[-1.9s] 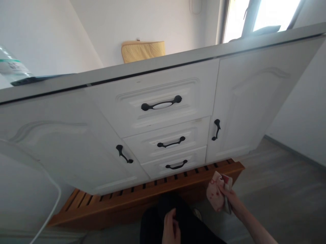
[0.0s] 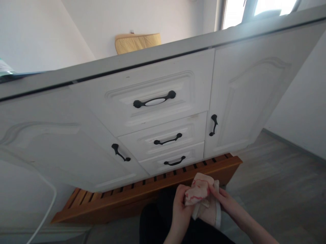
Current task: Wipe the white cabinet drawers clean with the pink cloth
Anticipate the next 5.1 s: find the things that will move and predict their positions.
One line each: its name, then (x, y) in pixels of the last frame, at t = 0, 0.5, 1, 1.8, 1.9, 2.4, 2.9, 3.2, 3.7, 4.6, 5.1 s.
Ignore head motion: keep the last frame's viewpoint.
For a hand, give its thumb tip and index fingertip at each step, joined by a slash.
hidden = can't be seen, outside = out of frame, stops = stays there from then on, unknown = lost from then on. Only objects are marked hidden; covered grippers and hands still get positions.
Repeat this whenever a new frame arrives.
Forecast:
pink patterned cloth: (204, 197) (198, 196) (197, 195) (185, 189) (185, 189) (188, 196) (187, 198) (201, 169) (221, 176) (201, 186) (197, 183)
left hand: (197, 198)/(194, 194) (188, 181)/(203, 182) (189, 184)/(197, 180) (178, 179)/(184, 178) (179, 179)/(185, 178) (181, 180)/(188, 176) (178, 179)/(187, 177) (201, 207)/(197, 190) unknown
right hand: (209, 185)/(203, 190) (201, 222)/(199, 186) (201, 185)/(193, 180) (195, 206)/(189, 190) (196, 202)/(188, 189) (187, 187)/(181, 184) (188, 182)/(183, 181) (200, 152)/(204, 158) (221, 139)/(223, 143) (203, 175)/(200, 176) (200, 178)/(198, 176)

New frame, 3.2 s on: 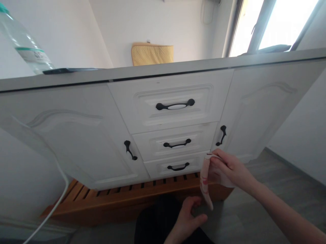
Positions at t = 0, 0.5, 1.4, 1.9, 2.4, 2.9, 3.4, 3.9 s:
pink patterned cloth: (211, 176) (235, 182) (206, 194) (201, 190) (206, 201) (205, 210) (206, 216) (213, 220)
right hand: (212, 159)/(214, 165) (236, 147)/(236, 152) (209, 183)/(205, 184) (206, 186)/(202, 184) (213, 190)/(207, 187) (208, 225)/(199, 225) (205, 206)/(207, 206) (204, 205)/(207, 207)

